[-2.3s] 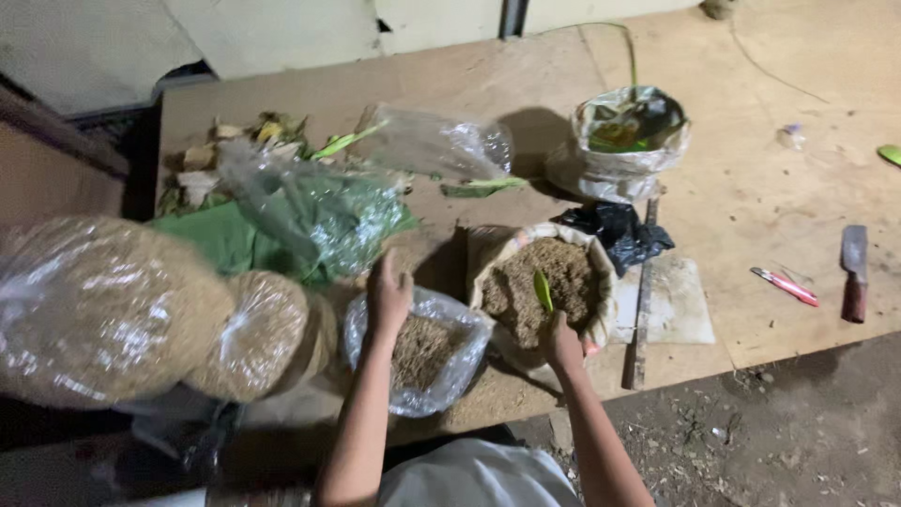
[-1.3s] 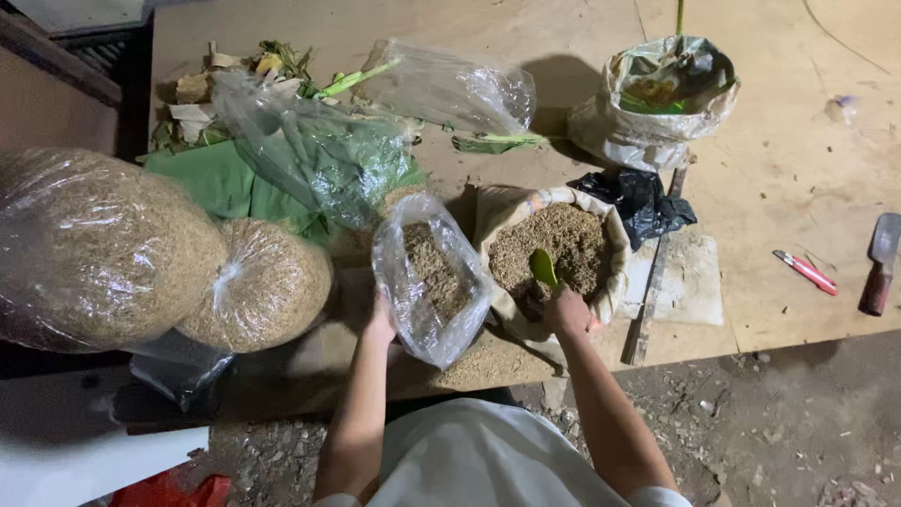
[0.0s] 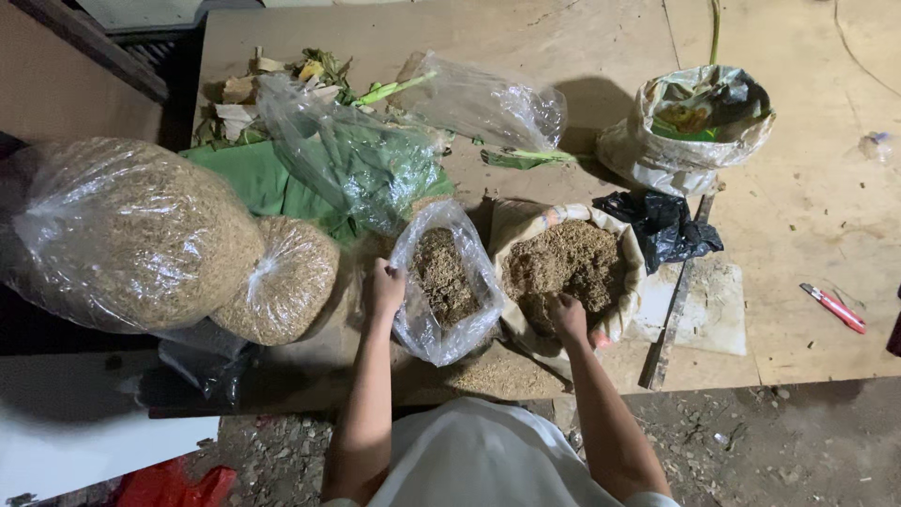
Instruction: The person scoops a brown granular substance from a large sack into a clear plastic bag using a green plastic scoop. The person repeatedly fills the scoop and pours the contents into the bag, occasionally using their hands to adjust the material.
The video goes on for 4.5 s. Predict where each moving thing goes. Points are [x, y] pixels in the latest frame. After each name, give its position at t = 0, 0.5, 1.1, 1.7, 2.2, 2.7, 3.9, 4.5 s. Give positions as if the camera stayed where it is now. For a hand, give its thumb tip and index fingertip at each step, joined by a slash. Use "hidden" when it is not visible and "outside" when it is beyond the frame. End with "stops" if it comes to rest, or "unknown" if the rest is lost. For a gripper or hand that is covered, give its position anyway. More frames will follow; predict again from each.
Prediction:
green plastic scoop: [552, 284] [546, 277] [458, 270] [554, 266] [538, 289] [543, 295] [472, 250] [544, 254]
left hand: [399, 268]/[391, 270] [423, 270]/[414, 254] [430, 270]/[425, 254] [513, 277]/[502, 242] [524, 283]/[508, 256] [516, 276]/[504, 252] [420, 275]/[400, 251] [511, 264]/[508, 244]
right hand: [549, 293]/[552, 303] [547, 281]/[549, 300] [484, 292]/[491, 303] [561, 293]/[563, 298] [532, 297]/[536, 310] [542, 299]/[538, 307] [485, 282]/[492, 279] [552, 286]/[553, 286]

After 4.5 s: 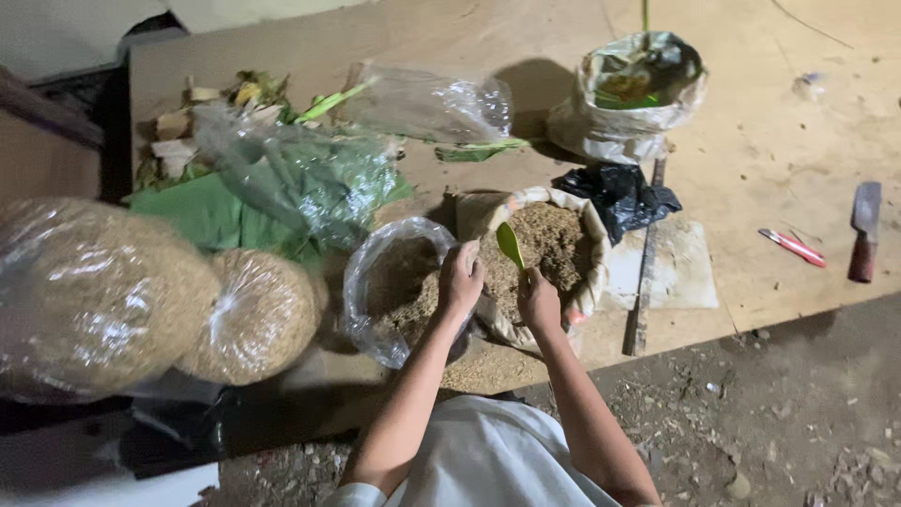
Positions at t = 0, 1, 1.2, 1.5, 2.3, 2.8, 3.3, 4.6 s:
green plastic scoop: [510, 245] [510, 262] [513, 266] [505, 277] [485, 262] [422, 265] [460, 247] [515, 285]
left hand: [479, 261]/[473, 242] [499, 270]/[485, 249] [505, 276]/[490, 253] [496, 278]/[480, 253] [427, 265]/[431, 256] [377, 292]/[375, 280] [422, 272]/[422, 262] [497, 276]/[477, 250]
right hand: [522, 275]/[524, 275] [508, 272]/[512, 282] [510, 276]/[509, 284] [509, 277]/[499, 281] [498, 268]/[493, 283] [437, 286]/[441, 289] [481, 277]/[485, 273] [517, 288]/[516, 290]

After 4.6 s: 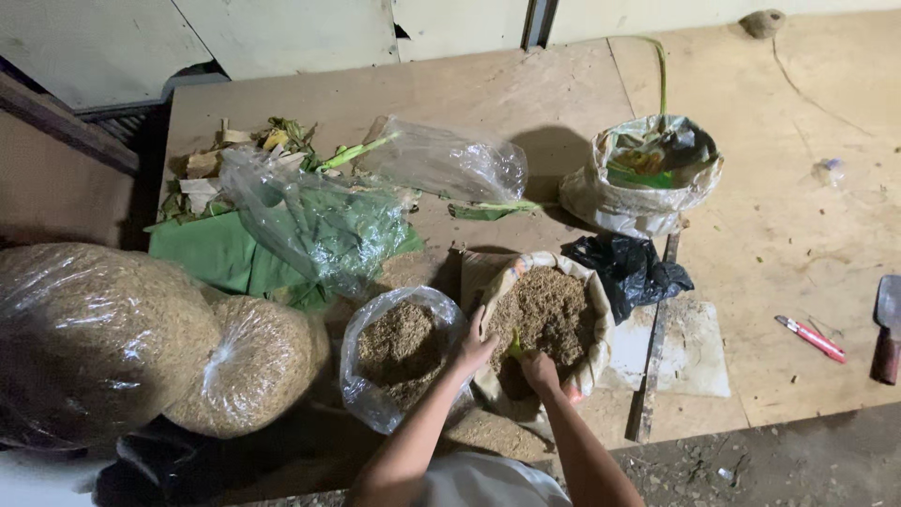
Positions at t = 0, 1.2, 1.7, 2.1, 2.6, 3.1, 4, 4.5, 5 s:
green plastic scoop: [515, 344] [518, 337] [518, 331] [471, 323] [419, 329] [496, 313] [514, 339] [506, 341] [525, 337]
left hand: [498, 335]/[480, 305] [484, 335]/[475, 310] [444, 333]/[445, 314] [412, 340]/[408, 317] [400, 344]/[395, 322] [460, 331]/[461, 314] [503, 331]/[494, 313] [496, 334]/[486, 320] [463, 323]/[471, 318]
right hand: [517, 348]/[517, 349] [521, 343]/[516, 350] [524, 341]/[517, 355] [482, 344]/[480, 358] [444, 363]/[446, 358] [507, 352]/[510, 345] [521, 350]/[518, 352] [511, 347]/[499, 352] [532, 348]/[521, 351]

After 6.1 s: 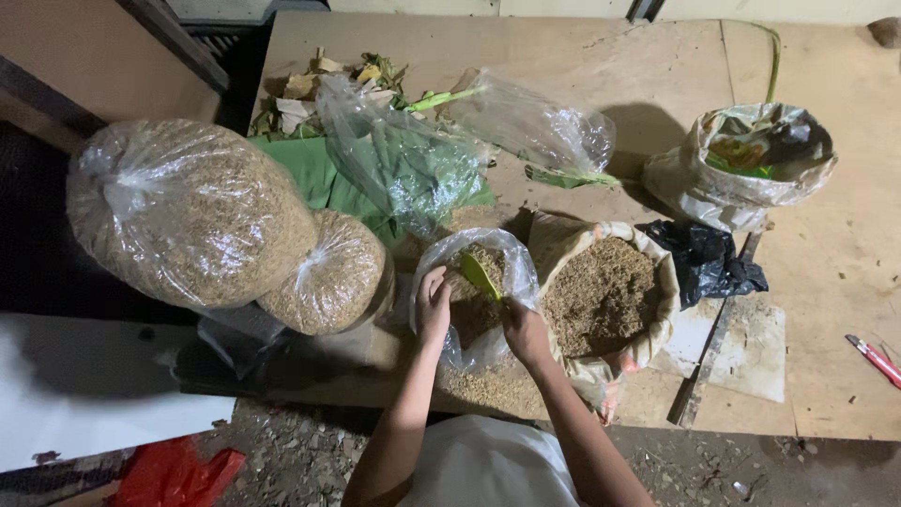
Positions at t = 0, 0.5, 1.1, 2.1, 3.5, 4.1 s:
green plastic scoop: [479, 275] [534, 266] [601, 293] [575, 288] hidden [599, 301]
beige sack of brown grain: [602, 303] [602, 303] [615, 307] [618, 305] stops
left hand: [446, 285]/[443, 269] [489, 276]/[489, 262] [572, 276]/[561, 248] [568, 285]/[559, 247] [566, 281]/[562, 265] [550, 281]/[546, 266]
right hand: [502, 308]/[502, 298] [548, 308]/[549, 298] [600, 329]/[605, 316] [579, 323]/[579, 325] [584, 317]/[578, 321] [606, 311]/[597, 316]

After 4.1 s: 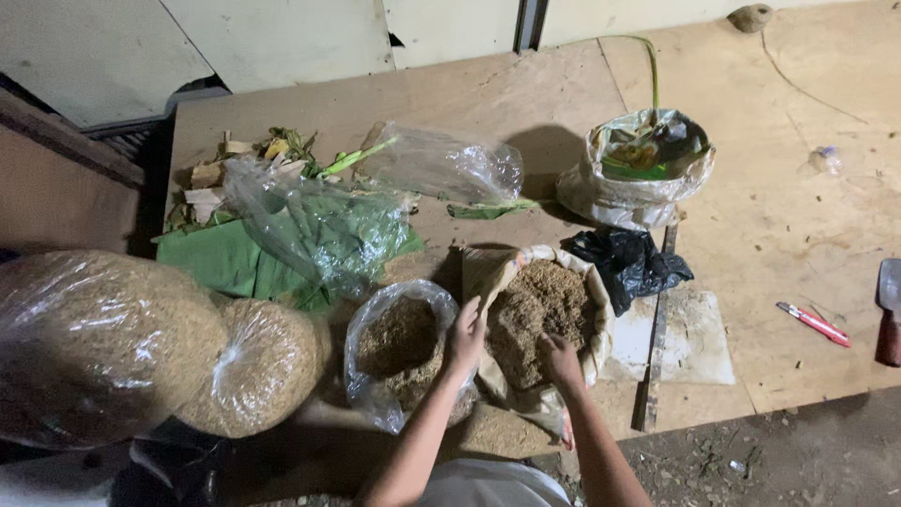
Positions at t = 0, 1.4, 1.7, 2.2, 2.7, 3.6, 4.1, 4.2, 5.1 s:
green plastic scoop: [535, 327] [419, 327] [427, 334] [492, 310] [521, 312] [512, 330] [529, 320] [523, 318] [414, 324]
left hand: [481, 318]/[476, 302] [402, 390]/[396, 357] [414, 383]/[404, 353] [463, 367]/[462, 340] [500, 337]/[496, 318] [503, 319]/[488, 299] [458, 310]/[469, 305] [442, 313]/[452, 308] [386, 336]/[395, 334]
right hand: [543, 335]/[537, 341] [450, 364]/[449, 356] [455, 376]/[452, 360] [507, 359]/[508, 346] [526, 346]/[535, 336] [519, 330]/[512, 326] [539, 329]/[529, 332] [533, 328]/[523, 332] [441, 354]/[443, 346]

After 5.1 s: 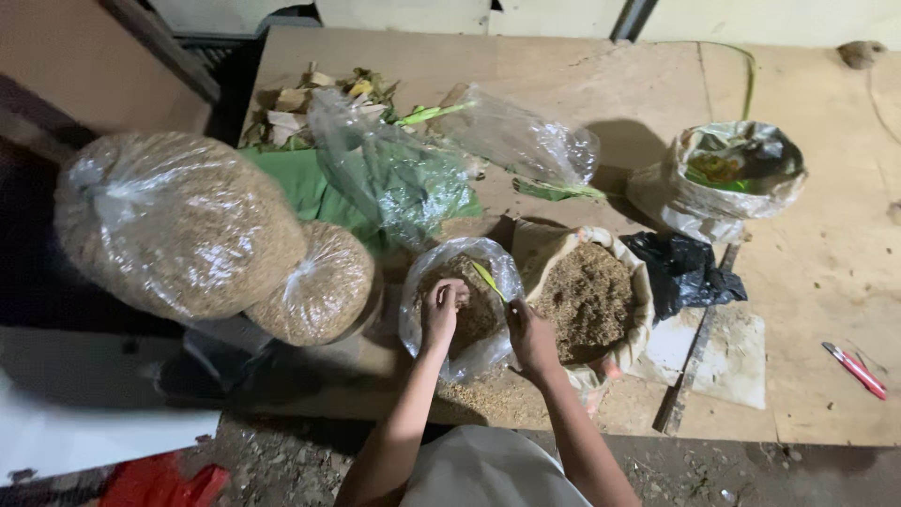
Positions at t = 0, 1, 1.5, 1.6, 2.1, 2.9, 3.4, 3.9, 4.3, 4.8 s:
green plastic scoop: [487, 277] [607, 283] [586, 293] [582, 294] [607, 299] [605, 312] [568, 326] [567, 320] [588, 310] [564, 302]
left hand: [454, 286]/[462, 285] [550, 307]/[553, 302] [550, 303]/[550, 299] [552, 299]/[552, 293] [545, 320]/[546, 304] [548, 316]/[533, 295] [552, 320]/[539, 301] [548, 317]/[530, 296] [544, 302]/[536, 287] [492, 288]/[500, 285]
right hand: [510, 310]/[511, 304] [611, 319]/[614, 301] [585, 331]/[591, 312] [576, 328]/[580, 327] [601, 337]/[615, 322] [602, 344]/[606, 345] [569, 327]/[564, 329] [574, 327]/[563, 327] [597, 324]/[584, 323] [574, 313]/[566, 320]

